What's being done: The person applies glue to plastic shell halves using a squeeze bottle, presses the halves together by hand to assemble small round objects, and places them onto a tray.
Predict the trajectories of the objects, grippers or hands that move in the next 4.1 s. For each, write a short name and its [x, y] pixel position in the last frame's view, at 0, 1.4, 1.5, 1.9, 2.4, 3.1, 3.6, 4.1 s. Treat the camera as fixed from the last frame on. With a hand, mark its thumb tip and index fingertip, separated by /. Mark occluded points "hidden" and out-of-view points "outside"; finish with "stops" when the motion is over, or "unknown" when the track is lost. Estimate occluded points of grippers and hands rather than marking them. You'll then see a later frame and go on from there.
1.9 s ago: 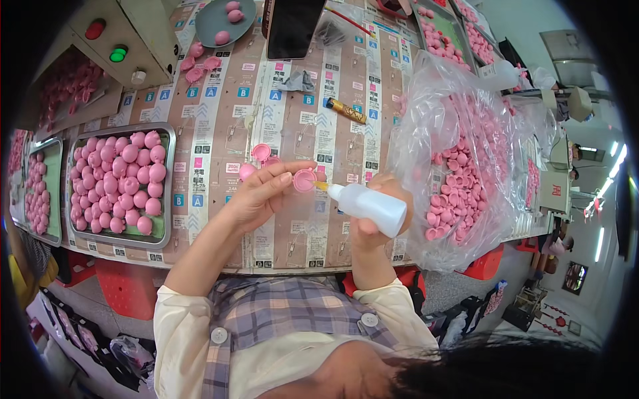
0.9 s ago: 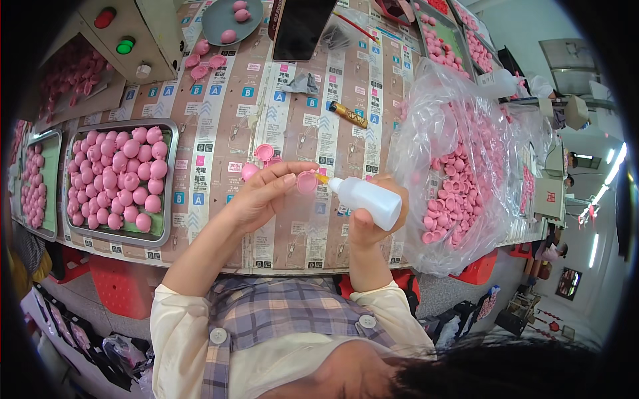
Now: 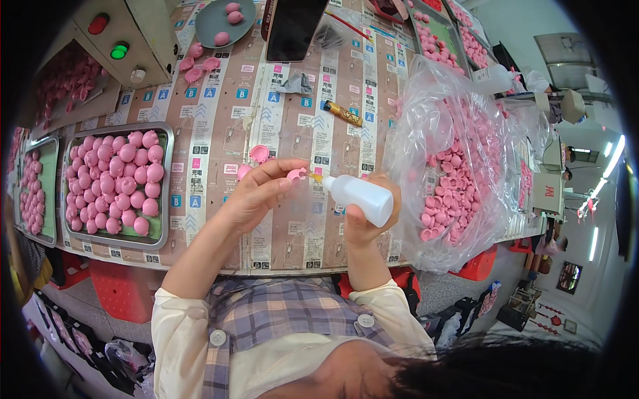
white squeeze glue bottle: [360, 198] [329, 138] stops
pink plastic shell half: [297, 178] [266, 155] [261, 152] [261, 147] [271, 160] [287, 165] [293, 170] [295, 174]
pink plastic shell half: hidden hidden hidden hidden [323, 192] [316, 174] [303, 171] [303, 175]
left hand: [289, 178]/[302, 162] [257, 157]/[279, 141] [250, 153]/[270, 135] [249, 148]/[269, 131] [256, 158]/[274, 137] [278, 172]/[286, 146] [290, 181]/[296, 152] [291, 186]/[296, 158]
right hand: [342, 213]/[368, 182] [322, 147]/[337, 130] [332, 154]/[354, 136] [423, 150]/[428, 146] [320, 202]/[322, 188] [317, 187]/[321, 160] [306, 185]/[306, 157] [307, 187]/[307, 163]

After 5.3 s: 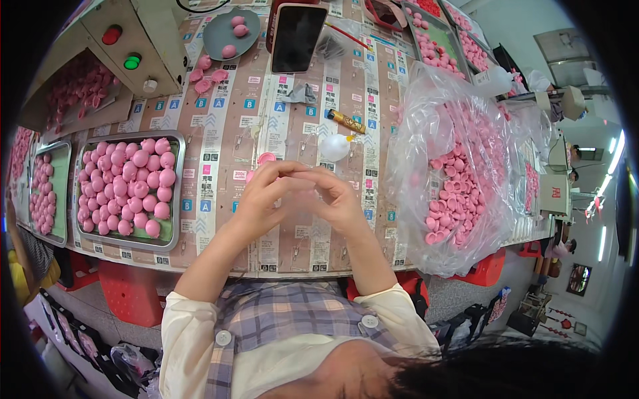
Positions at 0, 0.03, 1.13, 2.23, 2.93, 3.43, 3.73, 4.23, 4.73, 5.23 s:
white squeeze glue bottle: [334, 148] [334, 148] [334, 148] [334, 148] [339, 143] [366, 173] [385, 179] [367, 207] [359, 205] [366, 201]
pink plastic shell half: hidden hidden [299, 194] [131, 233] stops
pink plastic shell half: hidden hidden [306, 194] [134, 232] stops
pink plastic shell half: hidden hidden hidden hidden hidden [293, 172] [300, 181] [308, 190] stops
left hand: [301, 198]/[309, 184] [301, 198]/[309, 184] [304, 202]/[309, 176] [139, 235]/[128, 224] [263, 181]/[260, 165] [280, 164]/[300, 157] [295, 188]/[308, 164] [302, 197]/[315, 173] [301, 197]/[314, 174] unknown
right hand: [304, 202]/[297, 177] [304, 203]/[297, 177] [316, 196]/[300, 171] [348, 167]/[341, 150] [330, 150]/[344, 135] [373, 183]/[367, 157] [391, 191]/[393, 164] [353, 229]/[379, 190] [345, 226]/[369, 189] [350, 221]/[379, 185]

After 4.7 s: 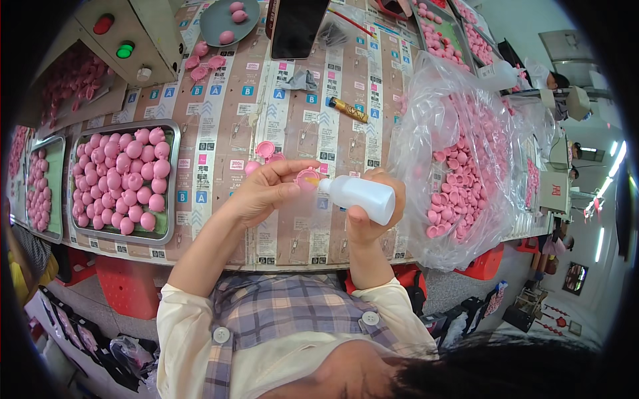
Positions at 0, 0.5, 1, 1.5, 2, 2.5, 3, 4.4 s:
white squeeze glue bottle: [361, 198] [368, 194] [376, 194] [369, 193] [398, 152] [356, 140] [379, 159] [361, 144]
pink plastic shell half: [308, 181] [305, 179] [303, 178] [300, 177] [294, 165] [299, 176] [291, 167] [299, 173]
right hand: [346, 220]/[372, 181] [352, 215]/[382, 177] [362, 212]/[390, 175] [348, 211]/[381, 176] [392, 159]/[403, 144] [354, 142]/[364, 126] [385, 163]/[390, 139] [356, 146]/[359, 135]

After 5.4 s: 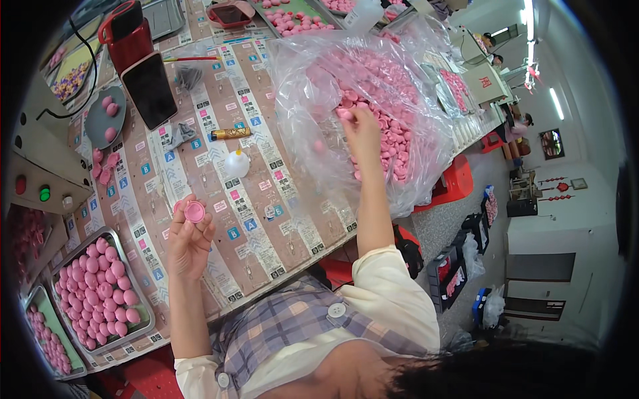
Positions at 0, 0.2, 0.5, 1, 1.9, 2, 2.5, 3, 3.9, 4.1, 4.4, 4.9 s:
pink plastic shell half: [195, 211] [196, 215] [200, 212] [221, 214] [227, 216] [226, 216] [228, 219] [225, 231] [231, 231] [233, 232] [230, 232] [226, 232]
pink plastic shell half: [344, 115] [287, 180] [253, 208] [242, 207] [234, 213] [233, 213] [234, 216] [230, 228] [236, 229] [237, 229] [235, 229] [231, 229]
left hand: [187, 221]/[191, 194] [190, 225]/[192, 198] [199, 223]/[196, 196] [223, 226]/[215, 198] [228, 231]/[220, 204] [228, 231]/[220, 204] [230, 231]/[219, 208] [234, 236]/[219, 212] [232, 238]/[232, 219] [234, 237]/[231, 215] [232, 236]/[226, 217] [233, 236]/[220, 217]
right hand: [342, 121]/[345, 115] [289, 182]/[289, 176] [262, 209]/[258, 196] [248, 218]/[240, 196] [239, 224]/[231, 200] [239, 225]/[230, 201] [241, 224]/[229, 203] [233, 234]/[219, 220] [236, 237]/[224, 219] [237, 235]/[223, 217] [231, 236]/[219, 214] [240, 230]/[217, 212]

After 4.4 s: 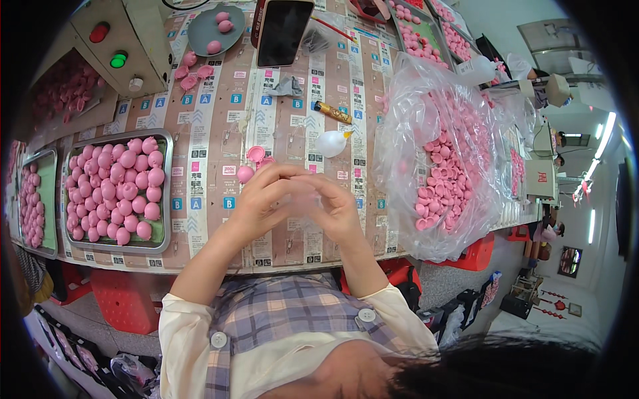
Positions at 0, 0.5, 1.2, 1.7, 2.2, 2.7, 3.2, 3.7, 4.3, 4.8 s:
pink plastic shell half: [303, 201] [302, 199] [299, 200] [238, 154] hidden hidden hidden hidden hidden hidden
pink plastic shell half: [309, 201] [308, 199] [305, 199] [243, 157] hidden hidden hidden hidden hidden hidden
pile of pink shell halves: [446, 171] [446, 171] [446, 171] [446, 171] [450, 168] [439, 165] [439, 163] [419, 150] [433, 167] [437, 174]
left hand: [298, 205]/[307, 186] [303, 206]/[306, 183] [304, 205]/[305, 181] [243, 164]/[235, 142] [111, 194]/[102, 190] [111, 201]/[101, 202] [109, 202]/[101, 203] [109, 201]/[97, 197] [112, 198]/[100, 190] [114, 197]/[101, 183]
right hand: [301, 205]/[300, 180] [317, 205]/[301, 177] [313, 192]/[289, 177] [467, 220]/[464, 214] [444, 189]/[455, 185] [465, 179]/[469, 184] [430, 158]/[428, 149] [452, 139]/[458, 142] [431, 149]/[426, 143] [427, 170]/[426, 154]

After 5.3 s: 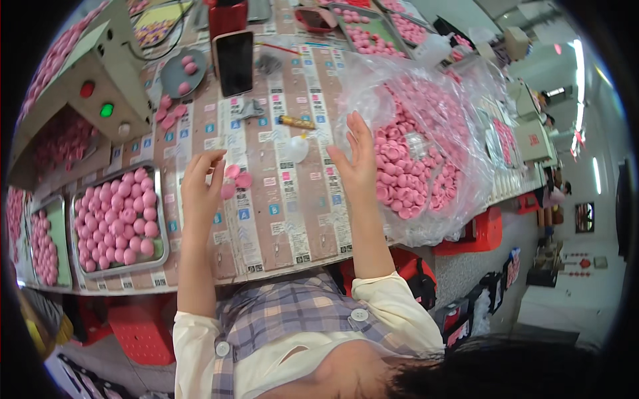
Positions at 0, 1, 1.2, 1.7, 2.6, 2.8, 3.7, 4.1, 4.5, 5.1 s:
white squeeze glue bottle: [297, 149] [292, 176] [286, 182] [350, 156] [312, 180] [308, 179] [312, 173] [313, 174] [309, 177] [366, 150]
pink plastic shell half: [232, 172] [264, 185] [260, 170] [260, 178] [265, 184] [266, 184] [263, 183] [259, 181] [258, 182] [251, 173]
left hand: [222, 166]/[222, 155] [263, 182]/[260, 158] [261, 177]/[259, 154] [250, 181]/[261, 160] [253, 183]/[270, 171] [252, 182]/[271, 171] [252, 185]/[268, 171] [250, 185]/[264, 171] [251, 188]/[264, 171] [236, 171]/[256, 158]
right hand: [333, 148]/[352, 118] [293, 181]/[285, 163] [287, 190]/[278, 170] [354, 168]/[356, 141] [299, 203]/[313, 168] [294, 202]/[308, 167] [303, 193]/[315, 160] [301, 191]/[314, 162] [290, 195]/[308, 167] [368, 157]/[371, 137]

